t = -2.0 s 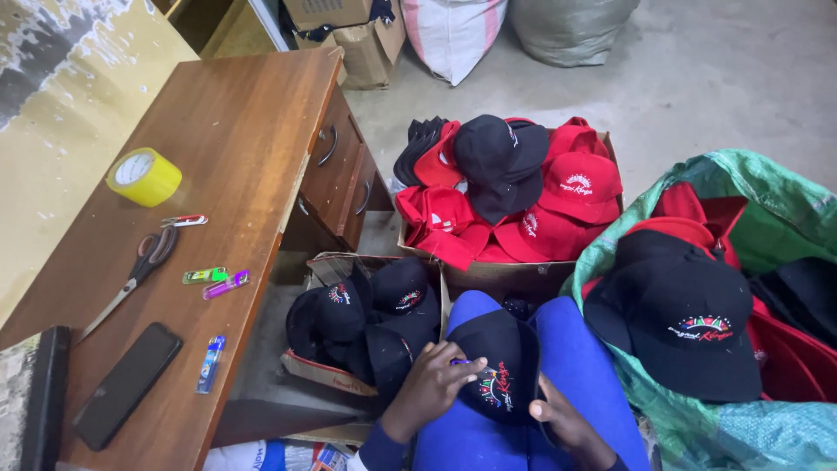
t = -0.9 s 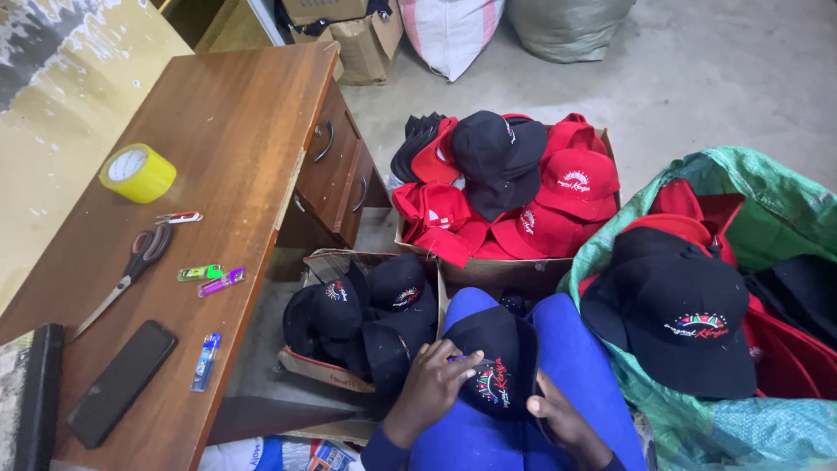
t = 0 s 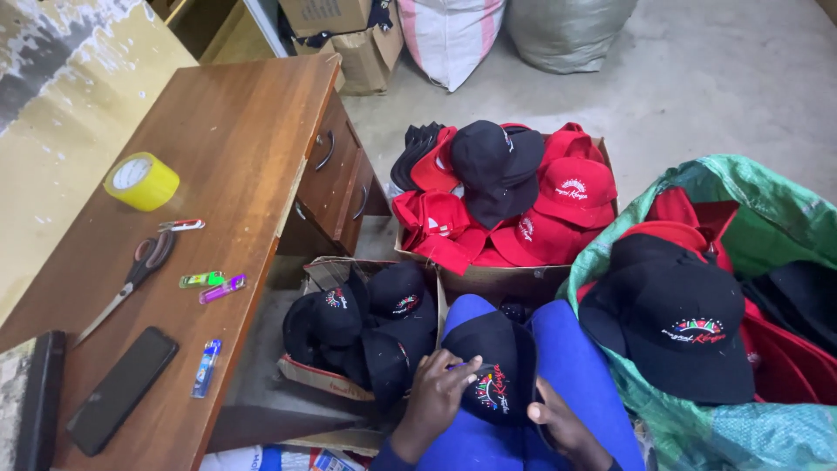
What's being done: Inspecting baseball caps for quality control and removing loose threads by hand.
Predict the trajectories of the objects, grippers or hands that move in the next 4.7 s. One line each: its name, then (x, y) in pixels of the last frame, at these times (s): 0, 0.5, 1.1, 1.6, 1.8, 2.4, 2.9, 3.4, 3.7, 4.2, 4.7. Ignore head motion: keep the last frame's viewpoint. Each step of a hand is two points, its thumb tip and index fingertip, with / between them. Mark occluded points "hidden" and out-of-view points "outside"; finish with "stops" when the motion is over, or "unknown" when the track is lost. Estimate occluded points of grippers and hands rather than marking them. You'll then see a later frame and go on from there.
purple lighter: (455, 368) (456, 372) (461, 387) (465, 392) (456, 391) (461, 387) hidden hidden hidden hidden hidden
left hand: (471, 379)/(482, 361) (473, 383)/(481, 362) (476, 399)/(484, 372) (479, 397)/(488, 377) (478, 394)/(481, 370) (476, 391)/(486, 367) (481, 397)/(482, 368) (481, 390)/(482, 369) (480, 393)/(485, 367) (472, 390)/(480, 366) (470, 388)/(477, 365)
right hand: (529, 409)/(508, 366) (530, 398)/(513, 365) (531, 394)/(517, 362) (531, 391)/(512, 362) (530, 393)/(513, 361) (535, 391)/(511, 365) (548, 358)/(520, 354) (547, 357)/(526, 354) (547, 357)/(529, 354) (545, 361)/(518, 352) (536, 373)/(514, 357)

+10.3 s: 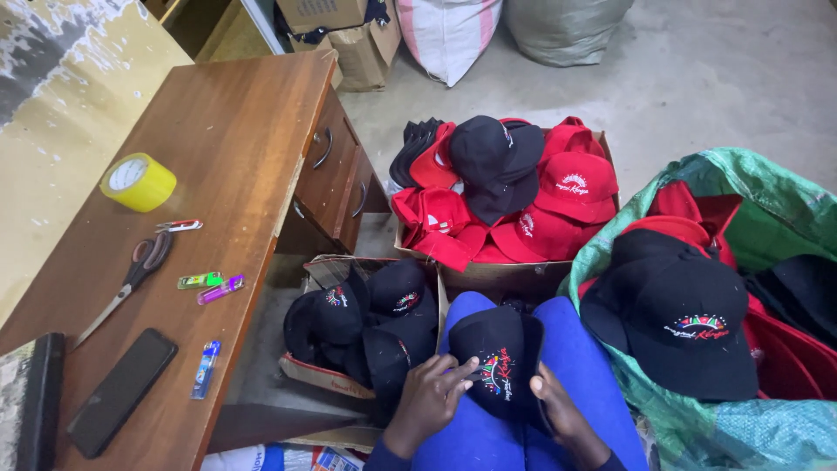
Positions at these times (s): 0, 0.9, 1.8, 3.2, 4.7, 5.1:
left hand: (465, 383)/(477, 361) (467, 378)/(478, 358) (489, 394)/(495, 369) (485, 396)/(496, 376) (482, 394)/(494, 373) (478, 393)/(490, 375)
right hand: (532, 379)/(514, 353) (533, 380)/(512, 354) (542, 360)/(520, 352) (537, 364)/(518, 369) (545, 358)/(528, 350) (541, 357)/(519, 349)

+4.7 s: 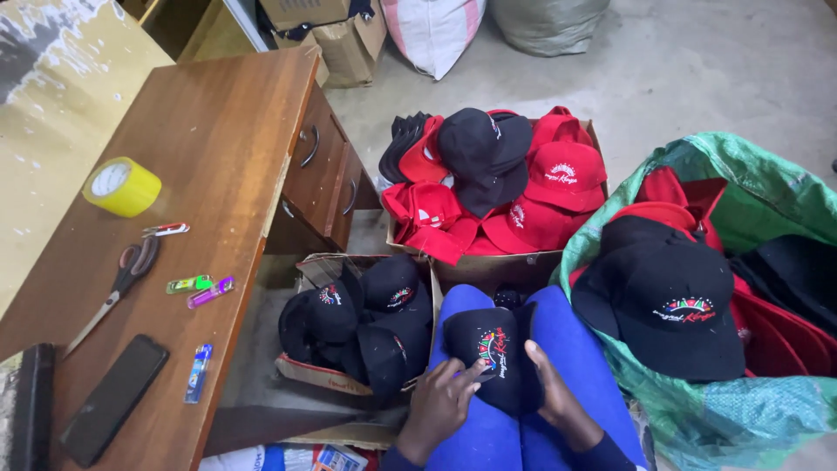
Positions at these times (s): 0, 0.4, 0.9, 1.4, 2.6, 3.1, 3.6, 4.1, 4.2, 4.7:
right hand: (533, 347)/(517, 341) (529, 345)/(509, 340) (530, 349)/(519, 344) (523, 352)/(497, 353) (519, 355)/(500, 357) (528, 357)/(503, 350) (531, 358)/(507, 355) (531, 356)/(510, 353) (532, 357)/(510, 356) (524, 358)/(505, 343)

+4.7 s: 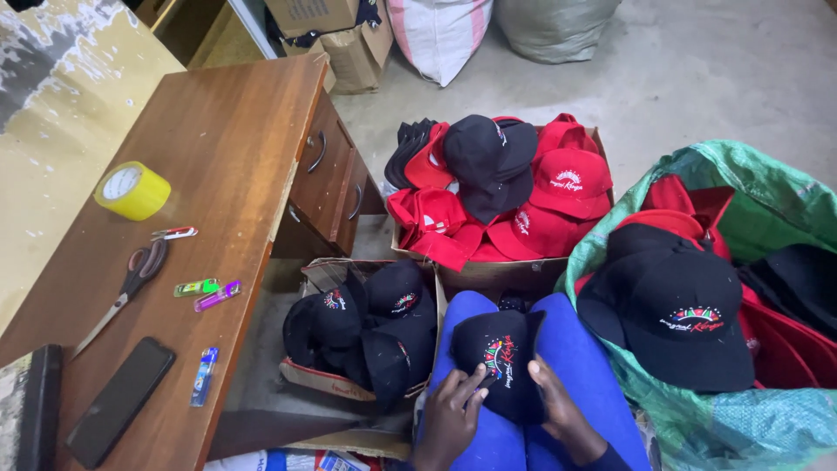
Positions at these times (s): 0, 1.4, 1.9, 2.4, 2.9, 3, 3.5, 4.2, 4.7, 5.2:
right hand: (532, 367)/(512, 352) (532, 369)/(511, 354) (532, 368)/(520, 352) (537, 365)/(531, 356) (534, 365)/(517, 348) (534, 364)/(517, 349) (534, 364)/(514, 349) (534, 366)/(514, 350) (535, 368)/(518, 350) (540, 369)/(526, 358)

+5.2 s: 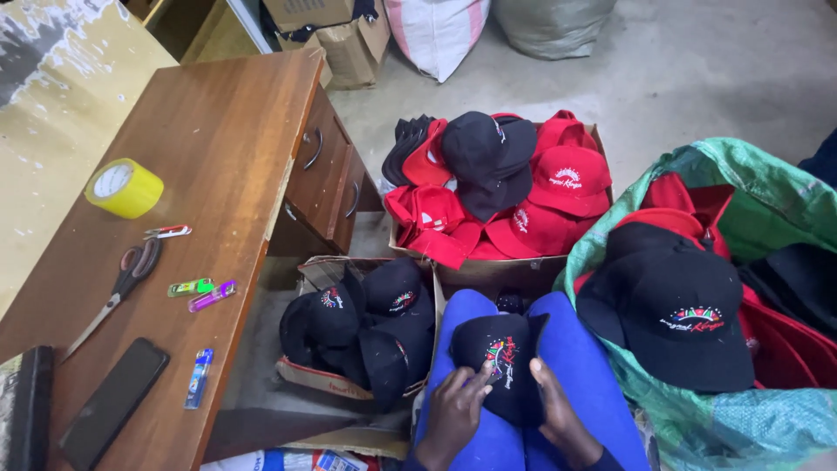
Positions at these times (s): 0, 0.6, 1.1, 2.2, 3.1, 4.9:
left hand: (483, 387)/(492, 365) (481, 385)/(487, 361) (476, 386)/(480, 361) (476, 384)/(478, 360) (479, 383)/(483, 359) (457, 328)/(451, 301)

